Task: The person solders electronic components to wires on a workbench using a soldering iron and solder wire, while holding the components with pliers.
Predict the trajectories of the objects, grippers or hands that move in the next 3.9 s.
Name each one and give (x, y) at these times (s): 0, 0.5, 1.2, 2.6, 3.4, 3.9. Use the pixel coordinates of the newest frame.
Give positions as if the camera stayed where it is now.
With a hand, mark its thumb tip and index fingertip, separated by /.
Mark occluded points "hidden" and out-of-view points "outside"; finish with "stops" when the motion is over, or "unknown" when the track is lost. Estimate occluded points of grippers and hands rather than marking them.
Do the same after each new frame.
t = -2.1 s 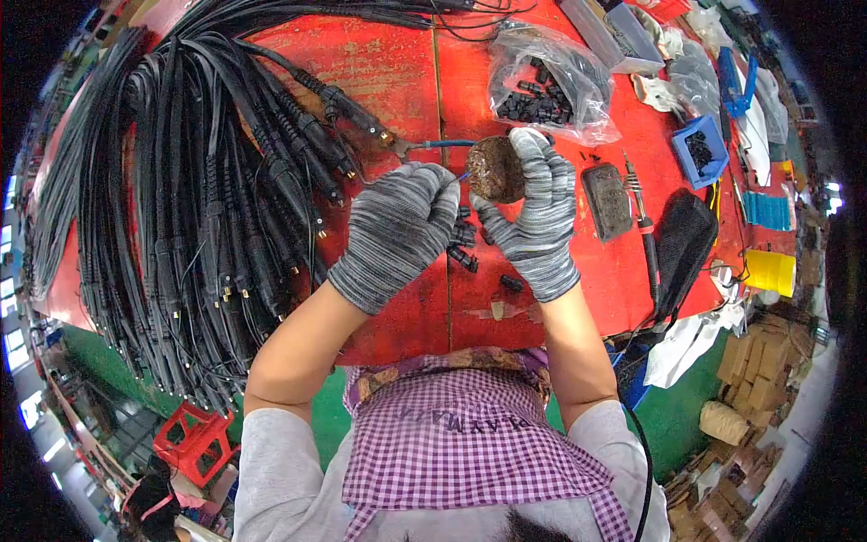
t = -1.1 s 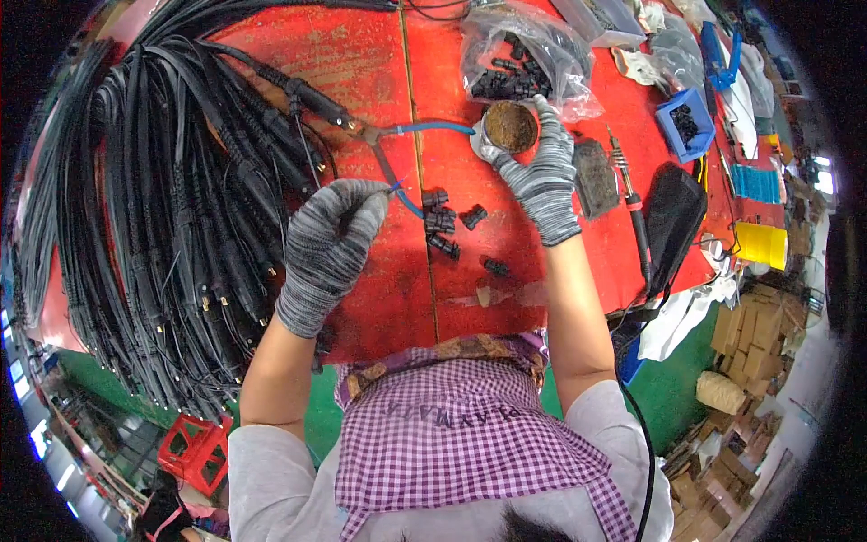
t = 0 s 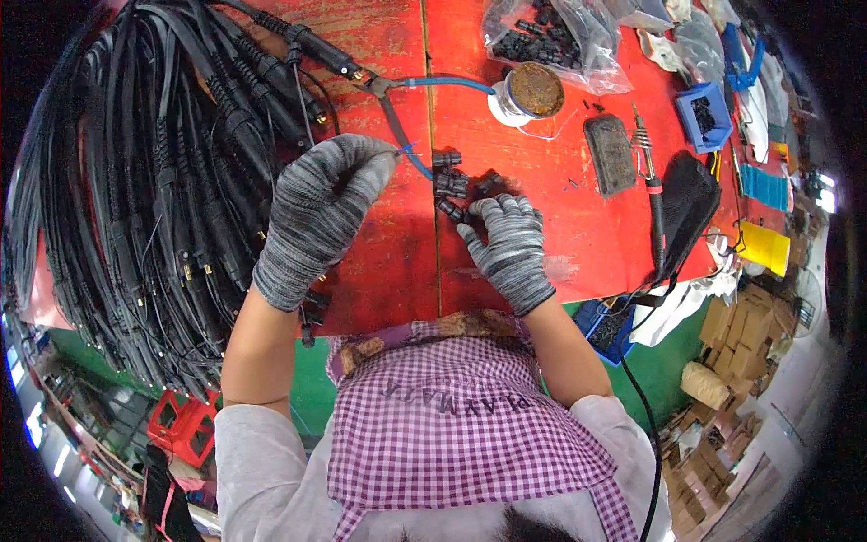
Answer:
small black connector insert with pins: (469, 220) (470, 189) (412, 159) (404, 161) stops
left hand: (378, 167)/(384, 158) (385, 175)/(389, 154) (386, 173)/(398, 161) (397, 175)/(402, 170) (395, 167)/(406, 162) (395, 165)/(405, 158)
right hand: (467, 230)/(480, 210) (489, 205)/(480, 178) (452, 167)/(444, 146) (452, 166)/(441, 143) (448, 159)/(437, 134) (443, 154)/(435, 129)

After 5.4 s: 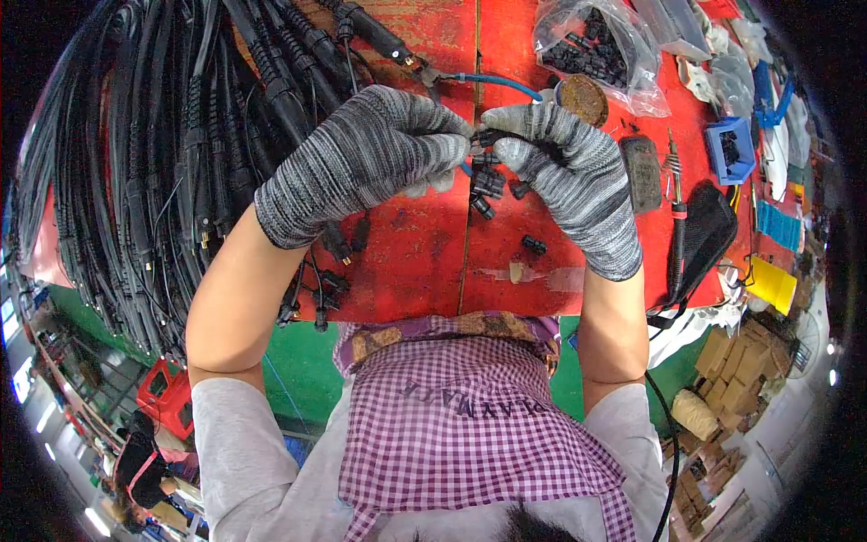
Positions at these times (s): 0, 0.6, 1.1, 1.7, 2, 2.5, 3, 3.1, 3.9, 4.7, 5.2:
soldering iron with red collar: (679, 211) (679, 211) (679, 211) (679, 211) (679, 211) (679, 211) (688, 277) (696, 306) (656, 222) (655, 221) (669, 224)
thin black lead wire: (351, 68) (351, 69) (349, 68) (349, 70) (351, 68) (372, 64) (382, 66) (374, 67) (377, 64) (372, 67) (369, 63)
right hand: (503, 151)/(493, 125) (505, 148)/(494, 122) (506, 145)/(498, 122) (502, 151)/(497, 120) (513, 149)/(511, 109) (666, 257)/(648, 238) (697, 299)/(683, 286) (699, 329)/(687, 312) (671, 249)/(652, 227) (671, 247)/(653, 228) (689, 261)/(668, 236)

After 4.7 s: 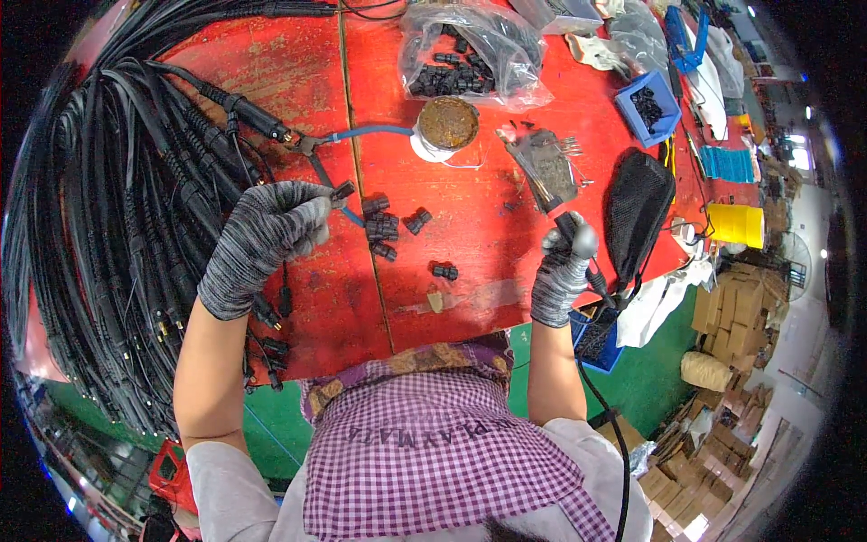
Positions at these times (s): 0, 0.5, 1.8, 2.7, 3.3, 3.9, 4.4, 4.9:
soldering iron with red collar: (557, 213) (570, 212) (439, 246) (622, 251) (611, 224) (589, 198) stops
small black connector insert with pins: (343, 191) (341, 185) (321, 145) (319, 154) (320, 160) (329, 166) (323, 175) (337, 187)
thin black lead wire: (242, 163) (236, 162) (217, 167) (228, 155) (237, 147) (225, 160) (216, 170) (222, 177)
left hand: (321, 200)/(328, 204) (321, 197)/(329, 203) (305, 168)/(324, 177) (297, 179)/(321, 174) (299, 180)/(313, 180) (313, 184)/(327, 188) (300, 193)/(313, 198) (302, 203)/(324, 187)
right hand: (589, 232)/(570, 218) (614, 239)/(583, 222) (527, 271)/(504, 232) (657, 270)/(633, 264) (636, 248)/(619, 237) (607, 231)/(582, 217) (346, 169)/(343, 158) (341, 175)/(338, 177)

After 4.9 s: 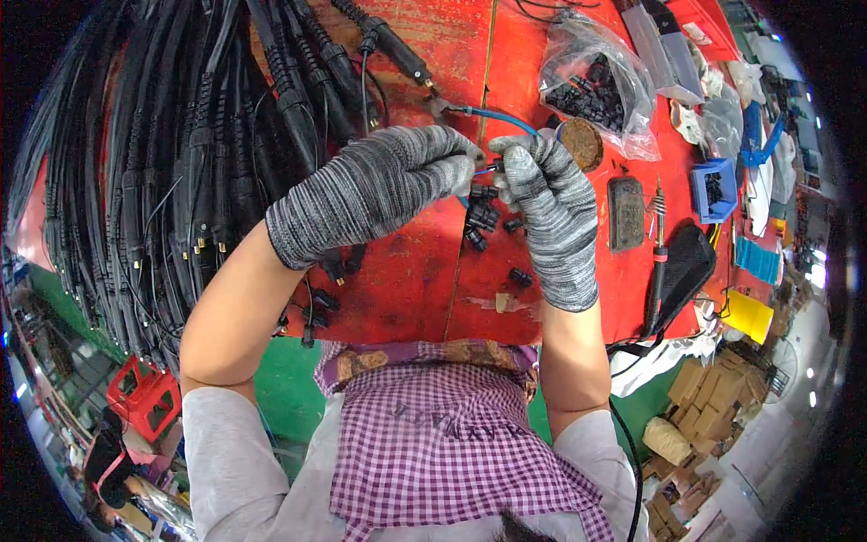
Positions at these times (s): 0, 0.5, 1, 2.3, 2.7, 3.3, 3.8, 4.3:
small black connector insert with pins: (497, 165) (503, 175) (511, 176) (518, 183) (518, 180) (507, 181) (509, 180) (517, 181)
thin black lead wire: (364, 98) (370, 96) (380, 102) (382, 99) (383, 96) (382, 96) (382, 96) (391, 97)
left hand: (456, 165)/(476, 158) (467, 193)/(469, 189) (478, 185)/(478, 168) (478, 195)/(482, 179) (475, 191)/(479, 180) (473, 191)/(477, 177) (471, 190)/(474, 178) (487, 189)/(484, 179)
right hand: (510, 156)/(496, 155) (516, 172)/(506, 162) (526, 176)/(520, 164) (529, 194)/(532, 169) (528, 192)/(532, 168) (520, 191)/(522, 169) (518, 192)/(521, 166) (649, 278)/(635, 256)

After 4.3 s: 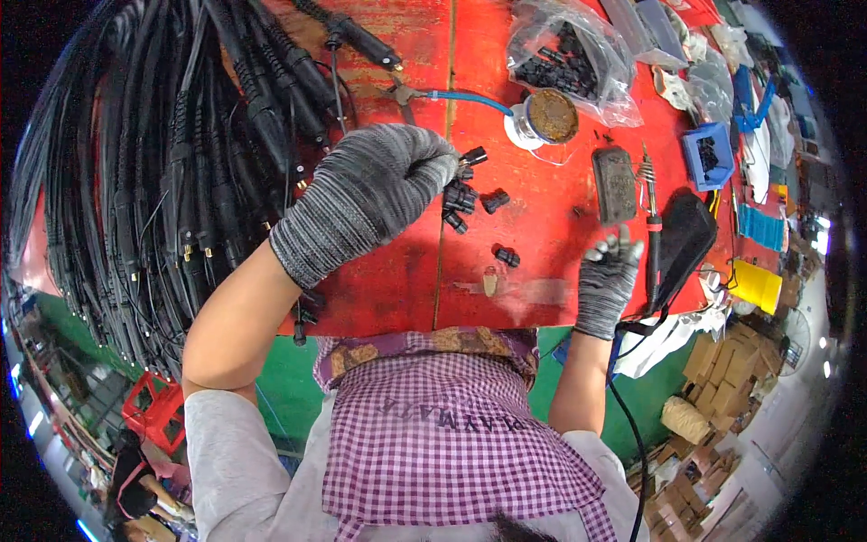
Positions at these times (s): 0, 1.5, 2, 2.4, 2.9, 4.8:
soldering iron with red collar: (654, 224) (620, 225) (619, 222) (619, 225) (637, 232) (666, 266)
small black connector insert with pins: (474, 157) (456, 153) (458, 154) (458, 154) (465, 147) (482, 115)
thin black lead wire: (337, 95) (355, 90) (354, 90) (354, 89) (346, 88) (332, 89)
left hand: (442, 170)/(440, 160) (429, 166)/(428, 163) (429, 164)/(431, 162) (431, 165)/(433, 161) (438, 158)/(437, 154) (451, 134)/(447, 124)
right hand: (642, 248)/(624, 227) (644, 261)/(626, 239) (645, 260)/(626, 236) (643, 259)/(626, 238) (668, 271)/(646, 246) (691, 303)/(676, 281)

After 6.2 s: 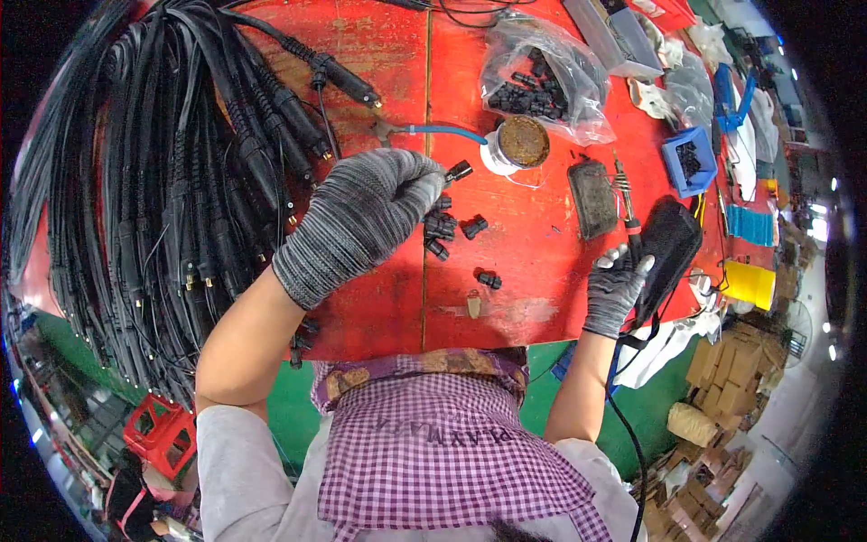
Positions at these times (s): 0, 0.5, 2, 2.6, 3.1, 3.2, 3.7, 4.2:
small black connector insert with pins: (459, 171) (460, 183) (503, 198) (507, 202) (497, 206) (498, 202) (493, 199) (490, 200)
thin black lead wire: (329, 127) (329, 135) (400, 174) (430, 167) (480, 203) (482, 199) (480, 198) hidden
black connector housing sleeve: (318, 79) (318, 79) (315, 76) (378, 140) (453, 190) (456, 186) (459, 191) (472, 195)
left hand: (428, 186)/(430, 176) (428, 196)/(429, 183) (292, 87)/(311, 67) (367, 154)/(385, 126) (440, 205)/(456, 164) (440, 203)/(456, 164) (439, 208)/(462, 165) (452, 215)/(477, 169)
right hand: (650, 259)/(634, 242) (502, 202)/(497, 170) (508, 208)/(507, 189) (513, 213)/(513, 193) (500, 216)/(501, 199) (509, 203)/(501, 201) (509, 195)/(497, 207) (507, 201)/(493, 202)

